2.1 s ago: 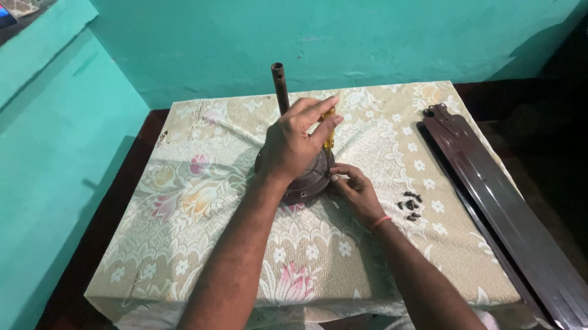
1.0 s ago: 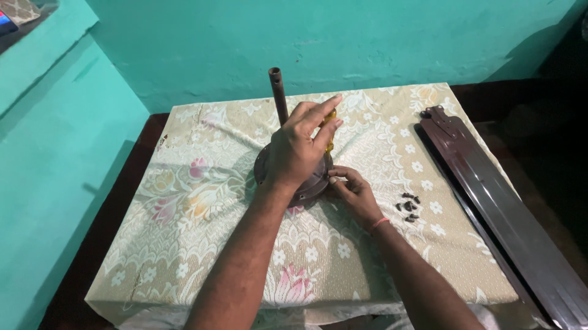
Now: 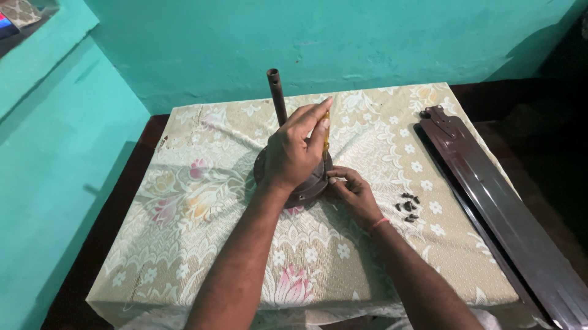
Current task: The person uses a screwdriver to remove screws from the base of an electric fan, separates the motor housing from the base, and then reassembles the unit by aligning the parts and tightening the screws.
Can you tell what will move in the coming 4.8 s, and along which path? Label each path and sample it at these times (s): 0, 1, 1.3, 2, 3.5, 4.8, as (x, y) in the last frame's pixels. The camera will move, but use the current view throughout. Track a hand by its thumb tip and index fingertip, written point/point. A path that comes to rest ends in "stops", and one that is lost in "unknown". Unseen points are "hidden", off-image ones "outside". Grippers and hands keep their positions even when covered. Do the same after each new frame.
yellow-handled screwdriver: (326, 144) (327, 145) (327, 146) (327, 142) (235, 151) (241, 148)
left hand: (328, 119)/(331, 96) (331, 121)/(332, 98) (335, 125)/(332, 101) (331, 119)/(326, 99) (215, 129)/(203, 113) (219, 130)/(207, 114)
right hand: (333, 182)/(327, 176) (332, 183)/(326, 177) (328, 182)/(326, 174) (329, 179)/(329, 172) (283, 167)/(299, 154) (289, 153)/(297, 146)

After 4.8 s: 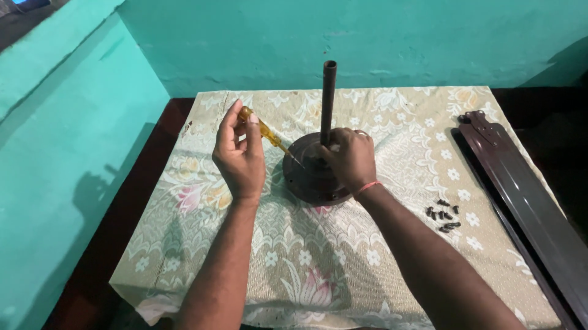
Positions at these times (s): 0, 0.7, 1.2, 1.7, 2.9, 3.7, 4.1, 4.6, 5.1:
yellow-handled screwdriver: (274, 139) (264, 150) (271, 186) (279, 192) (299, 201) (301, 200) (302, 197) (301, 198) (304, 192)
left hand: (253, 120)/(241, 102) (236, 150)/(226, 142) (243, 199)/(238, 189) (255, 212)/(250, 205) (294, 219)/(287, 208) (297, 215)/(292, 205) (301, 209)/(294, 199) (300, 213)/(293, 201) (303, 206)/(295, 195)
right hand: (318, 147)/(326, 141) (326, 156)/(327, 143) (327, 161)/(325, 142) (326, 159)/(322, 145) (325, 161)/(323, 148) (325, 160)/(322, 147) stops

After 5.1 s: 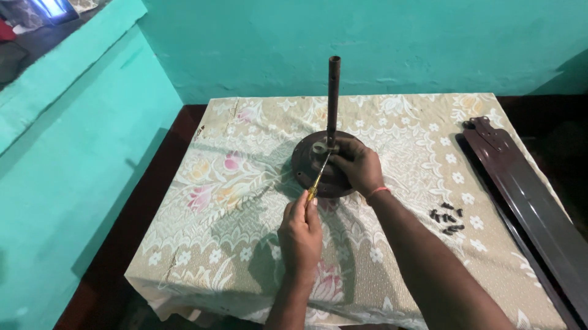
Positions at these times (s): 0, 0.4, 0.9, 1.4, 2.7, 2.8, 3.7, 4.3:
left hand: (313, 203)/(305, 192) (315, 202)/(308, 191) (317, 203)/(310, 192) (317, 204)/(311, 193) (315, 198)/(315, 190) (323, 198)/(316, 190) (318, 198)/(310, 195) (317, 194)/(312, 196)

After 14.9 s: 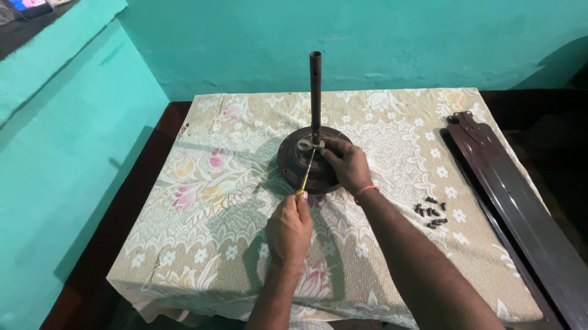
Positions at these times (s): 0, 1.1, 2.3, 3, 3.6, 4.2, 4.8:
yellow-handled screwdriver: (301, 191) (300, 191) (301, 189) (303, 189) (303, 190) (305, 201) (357, 218)
small pale plastic loop clamp: (308, 145) (308, 145) (307, 144) (308, 144) (308, 146) (311, 156) (393, 183)
left hand: (302, 194)/(300, 202) (303, 198)/(296, 200) (306, 191)/(298, 196) (309, 190)/(302, 195) (309, 190)/(301, 195) (310, 206)/(303, 212) (366, 221)/(352, 222)
right hand: (322, 151)/(322, 140) (322, 154)/(322, 143) (321, 154)/(322, 144) (321, 156)/(322, 144) (321, 154)/(321, 143) (326, 164)/(326, 151) (399, 189)/(403, 177)

